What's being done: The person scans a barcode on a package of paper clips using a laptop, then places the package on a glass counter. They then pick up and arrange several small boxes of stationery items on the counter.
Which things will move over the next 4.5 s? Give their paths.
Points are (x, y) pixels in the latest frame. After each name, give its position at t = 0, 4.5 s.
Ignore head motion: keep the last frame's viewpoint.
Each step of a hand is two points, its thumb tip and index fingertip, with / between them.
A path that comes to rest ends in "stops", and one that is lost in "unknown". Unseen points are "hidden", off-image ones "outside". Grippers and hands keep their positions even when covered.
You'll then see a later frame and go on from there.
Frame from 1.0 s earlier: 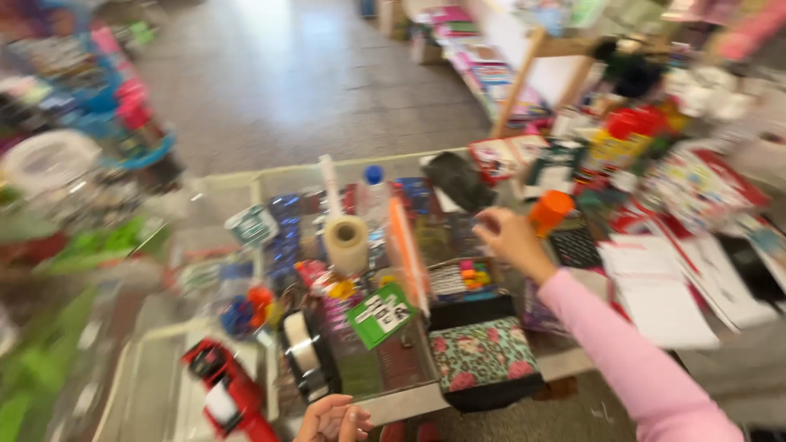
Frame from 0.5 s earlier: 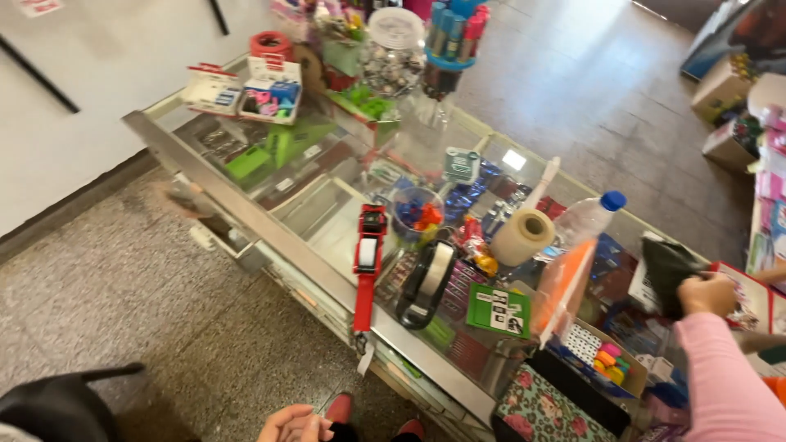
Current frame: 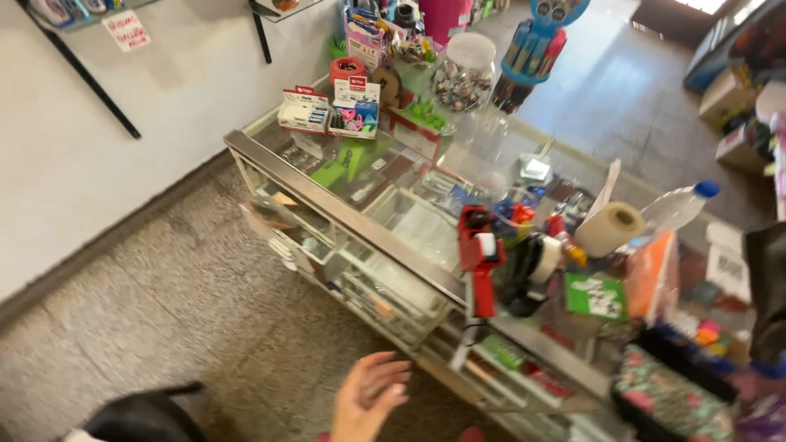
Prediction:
dark green cloth: (768, 289) (384, 221)
left hand: (406, 391)/(396, 361) (331, 193)/(326, 160)
right hand: (747, 327)/(761, 311) (373, 242)/(382, 224)

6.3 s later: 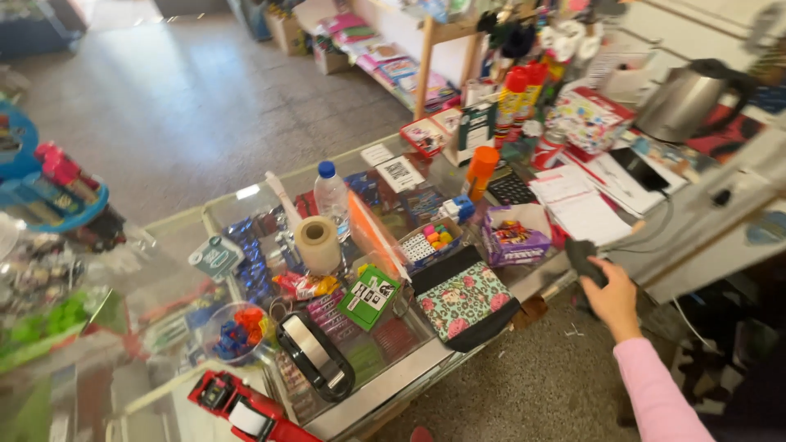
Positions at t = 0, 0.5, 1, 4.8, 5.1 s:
dark green cloth: (583, 260) (567, 233) stops
blue box of dice and colorful erasers: (429, 242) (429, 242) (425, 251) outside outside
bunch of small blue and white boxes: (457, 209) (457, 209) (457, 209) (440, 217) (398, 215)
right hand: (583, 274)/(590, 255) (474, 246)/(462, 209) (448, 256)/(422, 235) (454, 219)/(440, 211) (412, 230)/(392, 202)

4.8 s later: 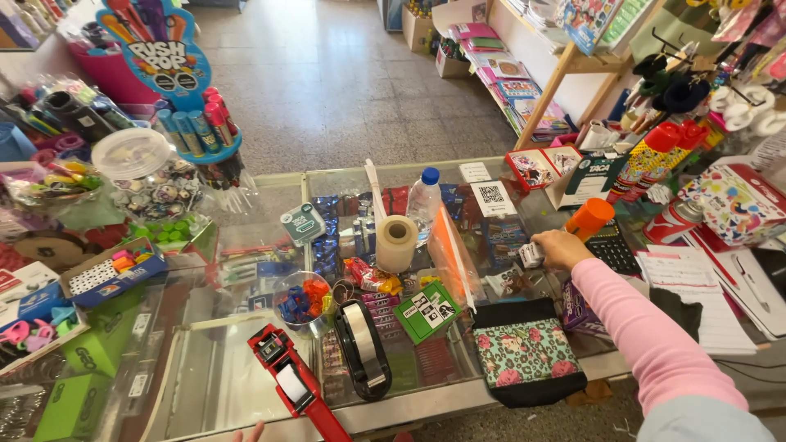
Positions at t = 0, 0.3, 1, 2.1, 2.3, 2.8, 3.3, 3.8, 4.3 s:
bunch of small blue and white boxes: (532, 254) (496, 240) (196, 372) (118, 374) (153, 287) (187, 245) stops
right hand: (547, 262)/(534, 248) (506, 261)/(493, 225) (190, 404)/(158, 362) (91, 408)/(76, 375) (142, 305)/(131, 286) (183, 257)/(177, 238) (104, 429)/(97, 385) (408, 375)/(420, 350) (409, 338)/(436, 295)

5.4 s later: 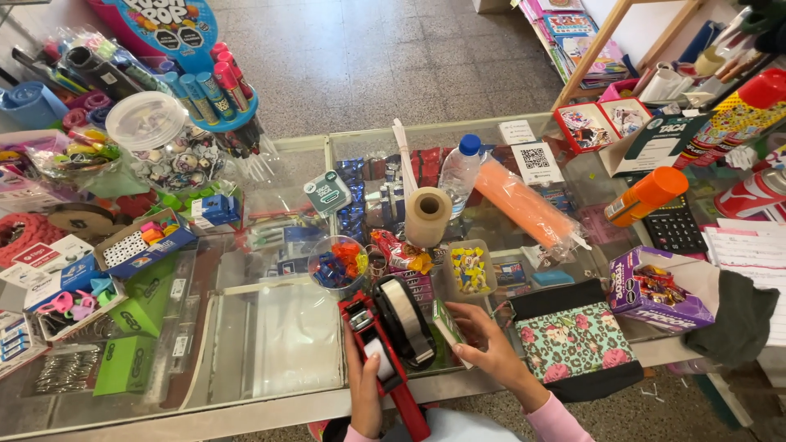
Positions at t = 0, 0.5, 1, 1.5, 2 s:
green box with black and white label: (448, 331) (502, 312) (521, 302) (268, 363) outside
red price label gun: (381, 360) (452, 326) (456, 303) (376, 330) hidden
black tape dispenser: (405, 320) (478, 297) (484, 296) (401, 307) hidden
left hand: (374, 352)/(346, 321) (449, 313)/(424, 283) (451, 285)/(422, 266) (243, 345)/(289, 326) outside/(94, 428)
right hand: (455, 344)/(446, 306) (503, 323)/(504, 285) (512, 325)/(531, 279) (265, 415)/(239, 344) (292, 204)/(331, 173)

